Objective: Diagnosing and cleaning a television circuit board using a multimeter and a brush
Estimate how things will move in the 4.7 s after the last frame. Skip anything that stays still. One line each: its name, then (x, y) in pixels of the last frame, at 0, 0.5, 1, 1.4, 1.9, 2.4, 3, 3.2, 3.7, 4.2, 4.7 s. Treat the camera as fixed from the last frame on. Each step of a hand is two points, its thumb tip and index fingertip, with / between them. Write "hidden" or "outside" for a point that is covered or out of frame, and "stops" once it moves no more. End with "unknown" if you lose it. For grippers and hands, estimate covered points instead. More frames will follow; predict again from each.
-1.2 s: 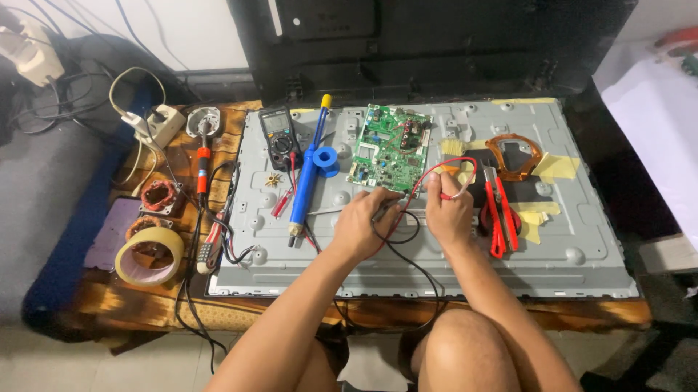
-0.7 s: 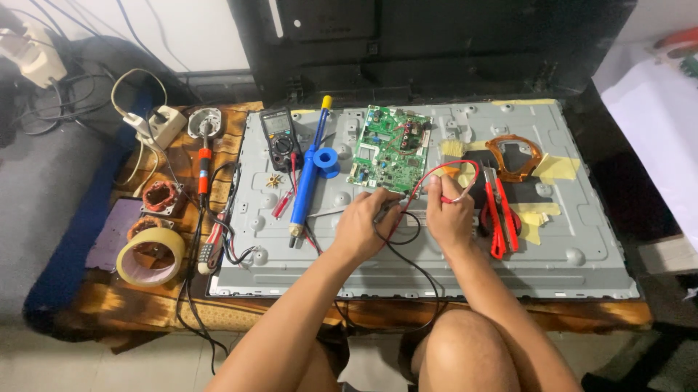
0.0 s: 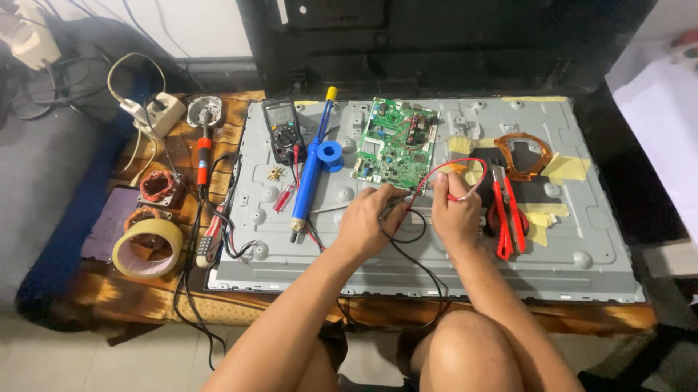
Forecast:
red multimeter probe: (452, 197) (453, 198) (453, 198) (452, 195) (455, 196) (454, 193) (453, 192) (458, 197) (436, 185) (440, 187) (434, 188)
black multimeter probe: (386, 210) (386, 210) (387, 210) (386, 210) (387, 210) (387, 210) (387, 209) (387, 209) (371, 198) (378, 202) (374, 196)
left hand: (407, 206)/(406, 194) (405, 208)/(404, 195) (405, 208)/(403, 196) (405, 207)/(404, 196) (404, 208)/(404, 195) (406, 209)/(403, 196) (404, 209)/(402, 196) (404, 208)/(403, 196) (387, 195)/(386, 182) (395, 200)/(393, 187) (388, 194)/(386, 179)
right hand: (440, 173)/(434, 190) (442, 173)/(434, 192) (440, 174)/(432, 193) (443, 174)/(435, 187) (444, 173)/(436, 189) (441, 170)/(436, 183) (437, 171)/(432, 185) (444, 172)/(434, 187) (419, 180)/(417, 171) stops

